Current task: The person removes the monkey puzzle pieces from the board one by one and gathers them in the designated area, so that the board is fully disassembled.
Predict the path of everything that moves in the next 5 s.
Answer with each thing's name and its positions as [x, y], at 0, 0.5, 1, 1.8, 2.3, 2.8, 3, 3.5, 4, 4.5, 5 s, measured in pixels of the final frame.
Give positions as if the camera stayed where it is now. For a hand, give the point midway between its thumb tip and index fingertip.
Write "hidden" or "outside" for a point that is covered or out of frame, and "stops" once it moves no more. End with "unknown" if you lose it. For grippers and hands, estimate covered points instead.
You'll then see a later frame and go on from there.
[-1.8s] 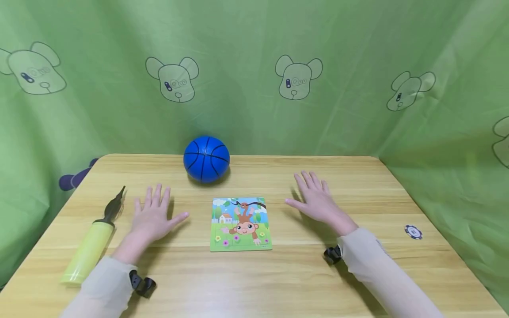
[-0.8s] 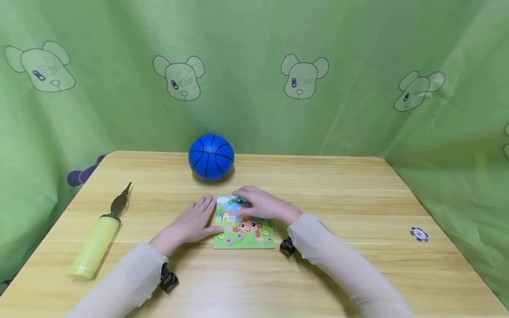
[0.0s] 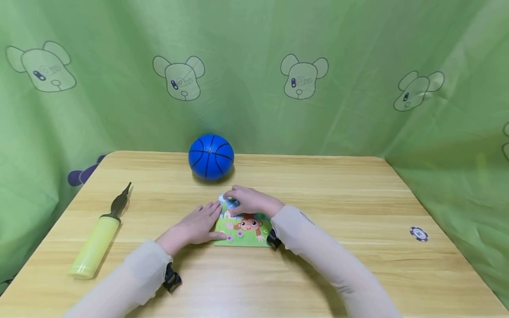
puzzle piece with cloud and leaf: [229, 201] [229, 201] [228, 201] [228, 201] [228, 201] [228, 202] [231, 202] [260, 187] [291, 189] [294, 191] [295, 192]
right hand: [239, 205] [238, 206] [238, 205] [245, 196] [244, 196] [246, 196] [247, 195] [275, 182] [306, 183] stops

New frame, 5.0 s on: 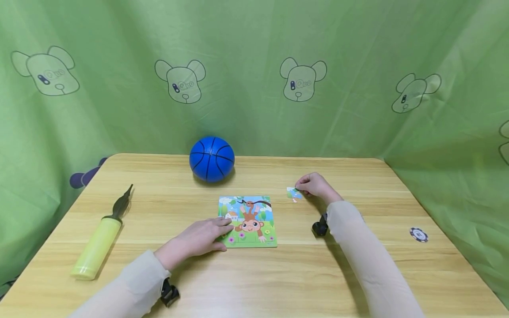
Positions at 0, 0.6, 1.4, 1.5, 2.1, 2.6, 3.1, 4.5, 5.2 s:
puzzle piece with branch and monkey tail: [246, 203] [246, 203] [245, 203] [244, 203] [243, 205] [242, 204] [244, 203] [322, 194] [321, 193]
right hand: [308, 186] [288, 185] [254, 205] [252, 206] [250, 207] [251, 205] [257, 198] [335, 187] [332, 186]

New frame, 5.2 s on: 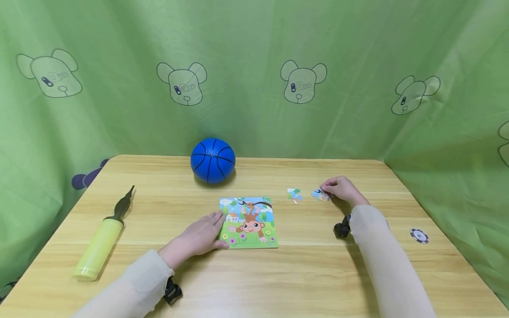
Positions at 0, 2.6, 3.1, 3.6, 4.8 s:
puzzle piece with branch and sky: [263, 206] [263, 206] [262, 205] [262, 203] [335, 186]
right hand: [333, 188] [270, 213] [269, 206] [271, 203] [351, 180]

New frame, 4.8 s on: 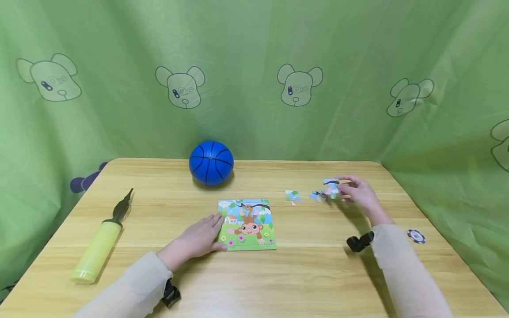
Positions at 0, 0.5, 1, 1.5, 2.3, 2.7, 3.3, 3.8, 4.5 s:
puzzle piece with branch and sky: [332, 187] [350, 195] stops
right hand: [348, 182] [367, 189] [367, 191] [367, 191] [327, 173] [288, 187] [252, 215] [245, 221] [246, 222]

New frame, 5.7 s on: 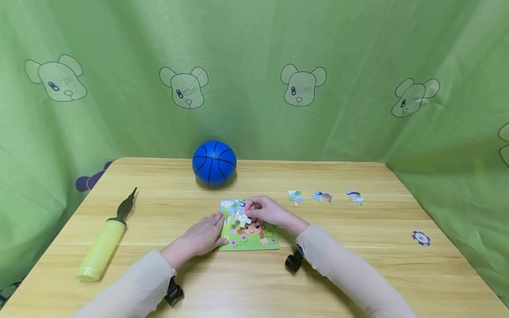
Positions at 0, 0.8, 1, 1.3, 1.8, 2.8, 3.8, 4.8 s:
puzzle piece with house: [241, 220] [299, 222] [304, 223] [304, 224] [304, 225] hidden hidden hidden
right hand: [259, 212] [313, 214] [317, 215] [317, 215] [316, 215] [275, 219] [259, 217] [261, 214]

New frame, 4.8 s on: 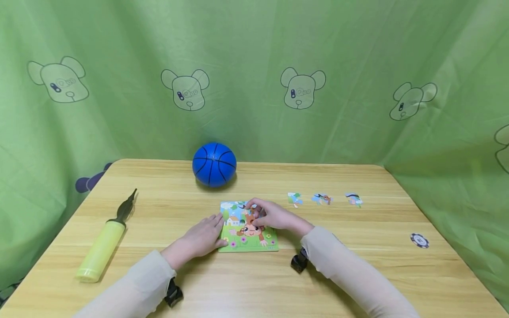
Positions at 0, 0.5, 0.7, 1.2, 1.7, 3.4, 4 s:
puzzle piece with monkey body: [250, 221] [251, 220] [255, 218] [283, 215] [320, 220] [334, 226] hidden
right hand: [261, 215] [265, 210] [270, 210] [299, 206] [335, 210] [343, 214] [304, 212]

